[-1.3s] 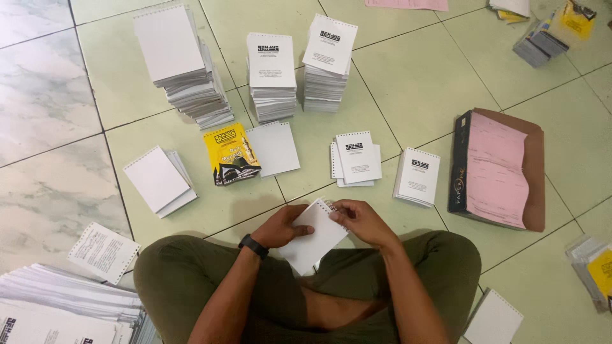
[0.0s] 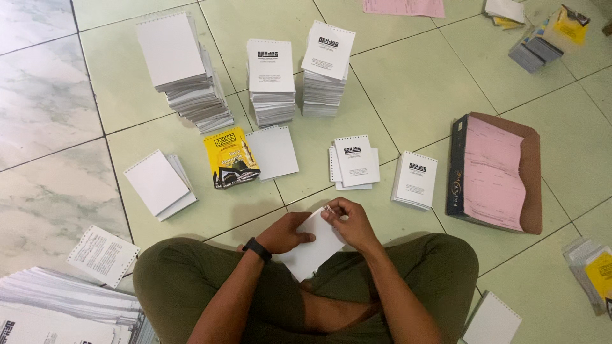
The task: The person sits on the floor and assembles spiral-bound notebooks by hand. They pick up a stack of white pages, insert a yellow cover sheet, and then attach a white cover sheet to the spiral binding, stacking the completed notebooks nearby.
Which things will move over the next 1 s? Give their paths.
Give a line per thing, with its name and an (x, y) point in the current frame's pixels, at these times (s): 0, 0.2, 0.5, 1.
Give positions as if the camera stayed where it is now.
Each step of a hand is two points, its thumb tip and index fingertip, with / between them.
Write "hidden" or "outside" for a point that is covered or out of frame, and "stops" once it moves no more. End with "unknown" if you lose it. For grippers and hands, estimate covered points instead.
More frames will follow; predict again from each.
white spiral-bound notebook: (311, 244) (310, 237) (309, 228) (321, 203)
left hand: (315, 235)/(317, 225) (313, 229)/(316, 218) (311, 224)/(314, 212) (311, 208)/(319, 204)
right hand: (322, 213)/(324, 208) (322, 214)/(323, 209) (332, 215)/(335, 215) (330, 209)/(339, 185)

